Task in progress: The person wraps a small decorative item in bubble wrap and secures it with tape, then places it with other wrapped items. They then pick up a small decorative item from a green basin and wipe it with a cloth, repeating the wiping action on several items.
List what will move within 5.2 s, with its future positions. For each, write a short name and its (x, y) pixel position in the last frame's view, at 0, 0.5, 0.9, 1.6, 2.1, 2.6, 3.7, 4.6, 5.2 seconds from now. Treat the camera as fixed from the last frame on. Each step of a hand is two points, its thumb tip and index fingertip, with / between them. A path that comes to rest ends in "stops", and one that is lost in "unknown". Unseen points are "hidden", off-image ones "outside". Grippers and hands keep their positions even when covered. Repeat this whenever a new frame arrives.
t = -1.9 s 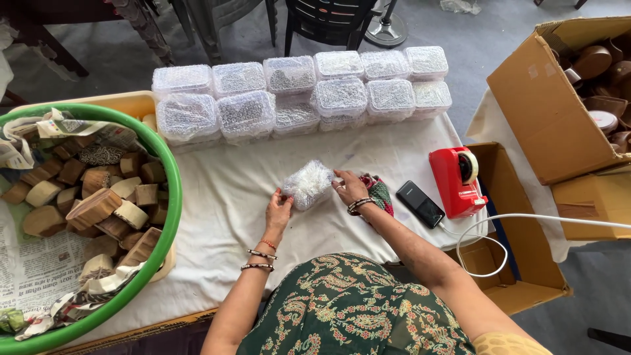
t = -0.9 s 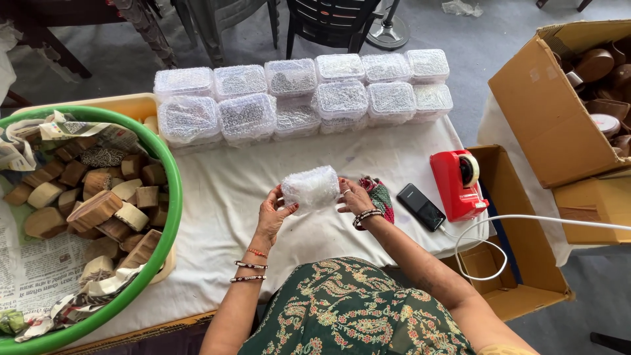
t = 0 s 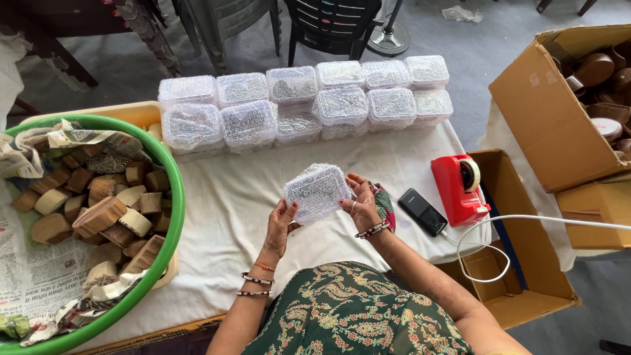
bubble-wrapped plastic box: (317, 193) (313, 195) (317, 190) (307, 122) (301, 121) stops
left hand: (295, 203)/(299, 196) (295, 208)/(291, 192) (283, 204)/(285, 198) (270, 225)/(271, 221) (270, 224)/(271, 222) (270, 225)/(271, 222) (273, 142)/(247, 112) stops
right hand: (343, 203)/(349, 175) (336, 208)/(339, 182) (342, 197)/(343, 187) (322, 130)/(333, 122) (319, 123)/(325, 115) (313, 122)/(323, 108) (318, 127)/(325, 116) (299, 136)/(289, 112) (302, 142)/(288, 121)

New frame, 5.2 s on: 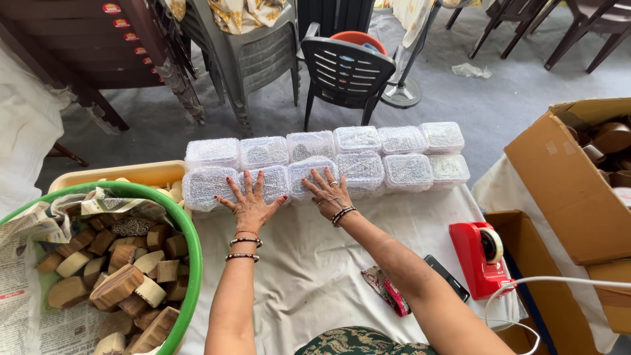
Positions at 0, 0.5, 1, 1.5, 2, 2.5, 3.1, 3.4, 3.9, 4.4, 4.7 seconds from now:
red patterned cloth: (386, 290) (386, 290) (386, 290) (386, 290) (386, 290) (386, 290) (386, 290) (395, 272) (394, 271) (377, 296) (380, 283)
carved wooden printing block: (117, 287) (117, 287) (117, 287) (117, 287) (117, 287) (117, 287) (122, 273) (124, 267) (201, 279) (330, 285) (337, 284)
left hand: (286, 199)/(261, 170) (293, 288)/(273, 254) (290, 309)/(278, 282) (294, 307)/(281, 282) (293, 302)/(278, 279) (290, 301)/(274, 283) (164, 260)/(140, 253) (144, 261)/(119, 261) (183, 286)/(189, 254) (328, 262)/(336, 254) (336, 254)/(346, 246)
right hand: (316, 198)/(303, 178) (352, 297)/(347, 272) (354, 302)/(347, 281) (356, 299)/(349, 279) (385, 282)/(384, 261) (381, 280)/(380, 264) (385, 280)/(384, 264) (384, 279)/(384, 265) (384, 256)/(378, 249) (349, 279)/(344, 270) (355, 254)/(348, 245)

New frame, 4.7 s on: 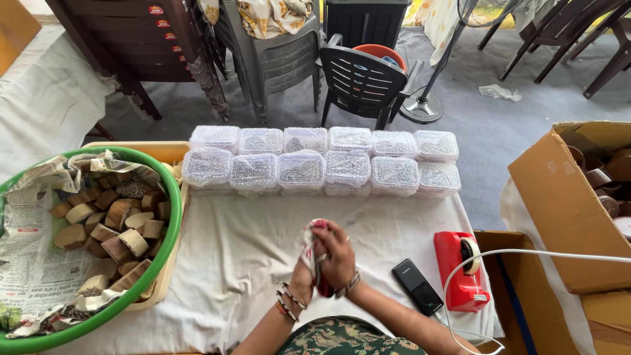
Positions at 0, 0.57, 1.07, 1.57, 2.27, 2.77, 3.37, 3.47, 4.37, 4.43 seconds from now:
red patterned cloth: (315, 256) (325, 258) (323, 257) (325, 263) (311, 253) (338, 257) (318, 264) (328, 261) stops
carved wooden printing block: (307, 274) (318, 274) hidden hidden hidden (329, 270) hidden hidden hidden hidden
left hand: (310, 245)/(324, 240) (318, 250)/(332, 260) (320, 248)/(333, 255) (314, 246)/(326, 243) (304, 235)/(323, 235) (324, 250)/(334, 252) (312, 243)/(324, 240) (317, 243)/(329, 244) stops
right hand: (319, 242)/(315, 233) (324, 234)/(321, 232) (326, 234)/(322, 232) (332, 242)/(329, 235) (311, 266)/(307, 249) (332, 233)/(321, 238) (322, 250)/(319, 239) (328, 239)/(322, 238) (318, 244)/(319, 241) (321, 240)/(322, 237)

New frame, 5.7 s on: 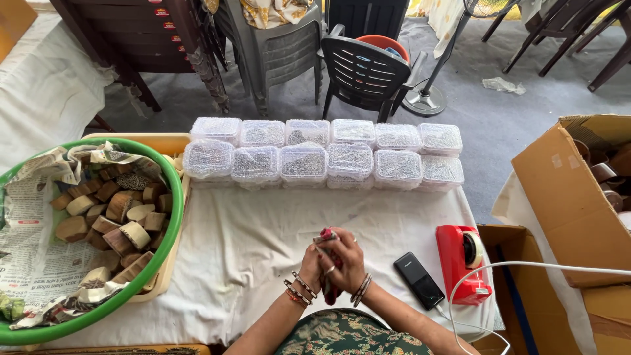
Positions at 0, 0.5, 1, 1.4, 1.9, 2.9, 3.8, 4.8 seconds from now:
red patterned cloth: (327, 262) (345, 256) (340, 261) (327, 254) (357, 239) (328, 247) (340, 244) (365, 241)
carved wooden printing block: hidden (324, 252) (326, 260) (330, 257) (335, 253) hidden hidden (335, 227)
left hand: (320, 236)/(337, 238) (311, 233)/(321, 233) (326, 246)/(325, 246) (321, 240)/(328, 237) (326, 240)/(334, 237) (314, 226)/(330, 224) (325, 236)/(339, 234) (327, 231)/(328, 211)
right hand: (323, 253)/(323, 242) (348, 227)/(336, 232) (337, 235)/(336, 237) (320, 256)/(325, 241) (362, 213)/(348, 213) (333, 226)/(333, 221) (341, 218)/(337, 216) (376, 208)/(361, 209)

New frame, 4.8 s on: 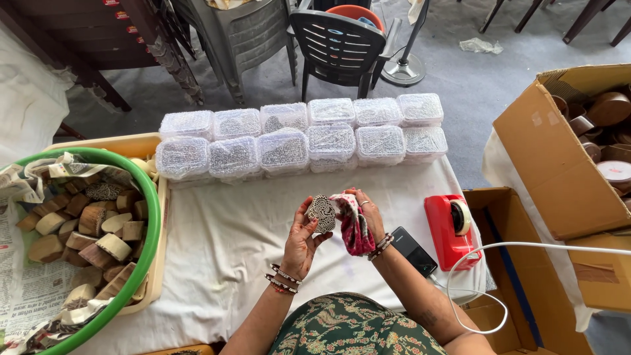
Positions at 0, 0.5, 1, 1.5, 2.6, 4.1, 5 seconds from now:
red patterned cloth: (353, 224) (362, 220) (324, 237) (331, 248) (329, 240) (338, 234) (328, 248)
carved wooden printing block: (320, 214) (319, 214) (309, 208) (308, 210) (303, 208) (311, 212) (308, 219)
left hand: (313, 219)/(312, 199) (311, 220)/(310, 199) (312, 218)/(306, 198) (291, 212)/(296, 197) (289, 209)/(295, 195) (300, 214)/(303, 202) (293, 208)/(306, 202)
right hand: (361, 190)/(346, 192) (372, 187)/(357, 189) (323, 212)/(322, 197) (328, 225)/(325, 214) (332, 216)/(325, 208) (340, 206)/(337, 196) (326, 229)/(326, 217)

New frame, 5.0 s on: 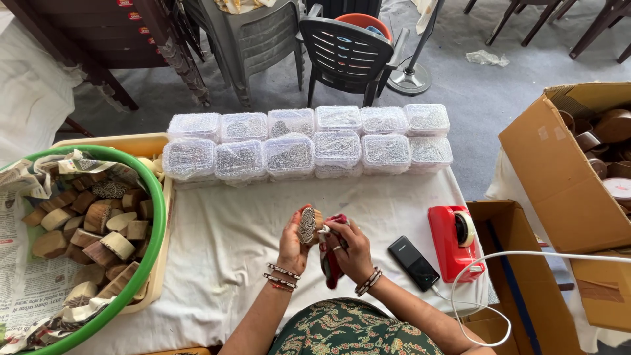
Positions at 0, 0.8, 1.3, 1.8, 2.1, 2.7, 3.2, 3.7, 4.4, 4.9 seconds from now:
red patterned cloth: (330, 254) (314, 242) (344, 234) (320, 236) (341, 230) (342, 243) (328, 256) (338, 241) (318, 255) (326, 238)
carved wooden printing block: (311, 225) (305, 230) (324, 240) (323, 238) (322, 238) (327, 245) (310, 239) (316, 238) (292, 216) (301, 224)
left hand: (296, 213)/(309, 207) (307, 217)/(311, 208) (319, 224)/(326, 216) (305, 221)/(321, 223) (310, 224)/(324, 226) (319, 231)/(334, 229) (291, 224)/(311, 231) (306, 227)/(316, 223) (273, 207)/(293, 202) (283, 213)/(301, 211)
right hand: (329, 236)/(329, 223) (316, 250)/(313, 228) (340, 204)/(326, 204) (312, 239)/(309, 223) (336, 206)/(331, 203) (336, 215)/(333, 213) (321, 244)/(323, 225) (343, 217)/(337, 213) (318, 258)/(311, 249) (328, 228)/(323, 211)

